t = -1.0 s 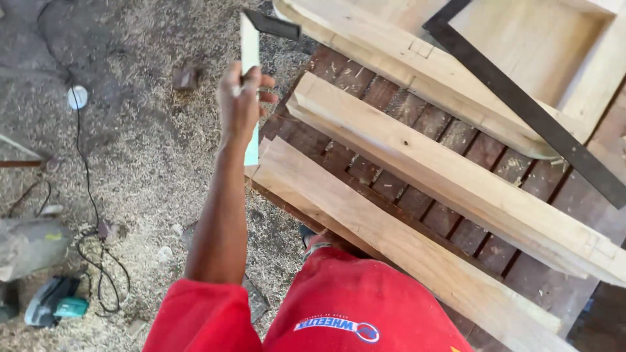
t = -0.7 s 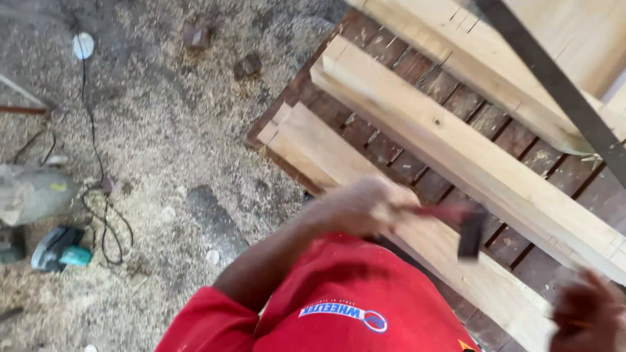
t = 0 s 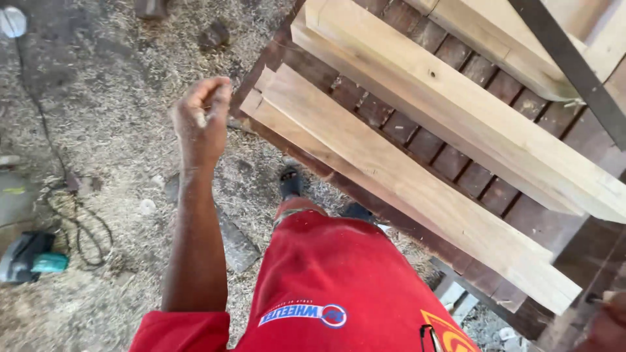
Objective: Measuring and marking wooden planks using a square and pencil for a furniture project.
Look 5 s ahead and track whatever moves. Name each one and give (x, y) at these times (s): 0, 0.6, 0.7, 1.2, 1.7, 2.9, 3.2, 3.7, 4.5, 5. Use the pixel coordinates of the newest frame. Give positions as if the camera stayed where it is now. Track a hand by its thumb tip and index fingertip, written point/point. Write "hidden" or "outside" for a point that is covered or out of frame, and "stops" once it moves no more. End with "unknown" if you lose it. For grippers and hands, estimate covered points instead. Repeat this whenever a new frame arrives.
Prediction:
small try square with black handle: (572, 318) (303, 105) (293, 104) (287, 108) (280, 116) (283, 112) (285, 110) (282, 117) stops
yellow pencil: hidden hidden hidden hidden hidden hidden hidden (269, 100) (276, 86) (277, 96)
left hand: (219, 88)/(223, 84) (300, 146)/(311, 150) (287, 144)/(297, 142) (286, 147)/(283, 149) (282, 153)/(281, 155) (284, 146)/(286, 151) (283, 144)/(270, 140) (281, 143)/(274, 137) stops
right hand: (618, 282)/(620, 281) (310, 162)/(308, 144) (308, 165)/(310, 143) (335, 162)/(341, 133) (339, 156)/(338, 137) (337, 156)/(339, 139) (339, 153)/(341, 137) (262, 97)/(263, 103) (271, 98)/(271, 98) (272, 104)/(276, 103)

